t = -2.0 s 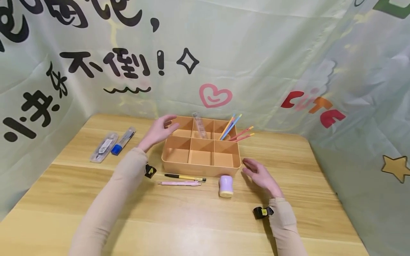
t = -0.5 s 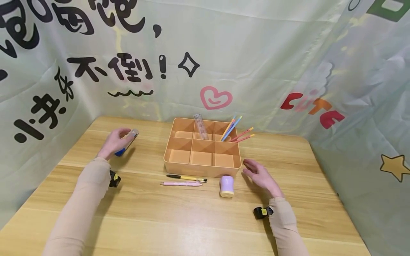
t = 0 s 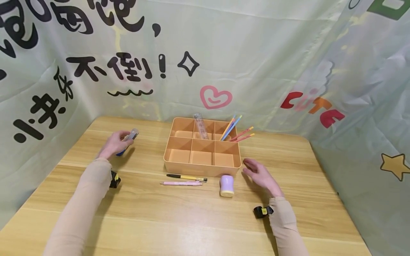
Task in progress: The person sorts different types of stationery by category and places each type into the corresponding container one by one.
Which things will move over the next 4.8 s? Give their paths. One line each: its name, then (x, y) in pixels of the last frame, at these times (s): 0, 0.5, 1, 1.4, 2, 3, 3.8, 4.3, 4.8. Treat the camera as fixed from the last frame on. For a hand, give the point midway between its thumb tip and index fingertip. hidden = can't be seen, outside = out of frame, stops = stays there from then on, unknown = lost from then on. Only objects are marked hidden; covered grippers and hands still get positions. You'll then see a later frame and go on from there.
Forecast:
clear glue bottle with blue cap: (127, 142) (129, 140) (130, 140) (130, 140) (129, 134) (137, 124) (155, 116) (164, 119) (170, 123)
left hand: (133, 137) (133, 141) (130, 143) (129, 141) (128, 133) (138, 120) (156, 113) (165, 114) (172, 119)

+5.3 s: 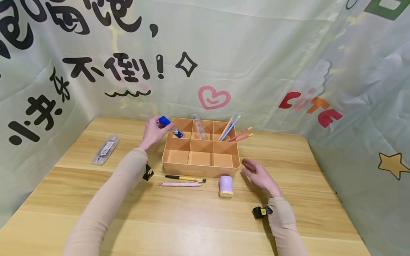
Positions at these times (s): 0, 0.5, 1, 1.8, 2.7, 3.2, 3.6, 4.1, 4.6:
left hand: (173, 124) (170, 122) (164, 128) (147, 134) (116, 143) (111, 148) (107, 152) stops

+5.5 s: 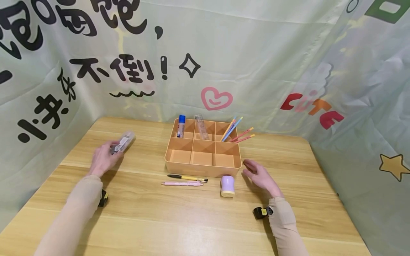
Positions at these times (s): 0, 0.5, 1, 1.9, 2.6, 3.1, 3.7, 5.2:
clear plastic compass case: (122, 144) (127, 143) (134, 140) (144, 136) (154, 134) (161, 134) (169, 137) (171, 145)
left hand: (122, 148) (126, 148) (133, 145) (142, 143) (150, 142) (157, 141) (165, 144) (169, 149)

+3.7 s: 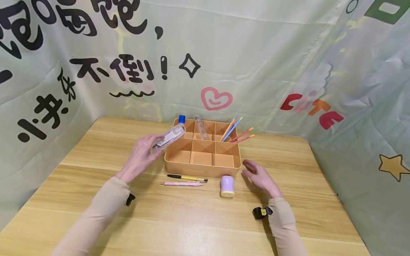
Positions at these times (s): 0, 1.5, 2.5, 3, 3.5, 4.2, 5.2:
clear plastic compass case: (169, 137) (171, 145) (173, 146) (173, 145) (172, 145) (175, 149) (177, 154)
left hand: (165, 144) (169, 149) (171, 148) (171, 147) (170, 146) (175, 148) (180, 150)

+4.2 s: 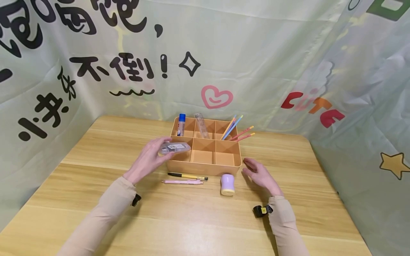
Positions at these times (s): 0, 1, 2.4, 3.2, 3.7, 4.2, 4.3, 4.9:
purple pencil sharpener: (227, 185) (227, 185) (225, 185) (238, 186) (241, 185) (244, 183) (246, 182) (252, 163)
right hand: (248, 164) (248, 164) (234, 165) (240, 167) (241, 169) (245, 168) (246, 167) (255, 155)

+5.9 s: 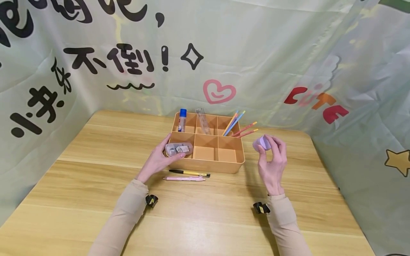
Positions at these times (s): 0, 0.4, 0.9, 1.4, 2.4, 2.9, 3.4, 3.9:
purple pencil sharpener: (262, 144) (253, 142) (230, 141) (217, 144) (211, 149) (204, 151) stops
right hand: (267, 140) (260, 138) (236, 135) (221, 140) (213, 145) (215, 153) (200, 180) (198, 185)

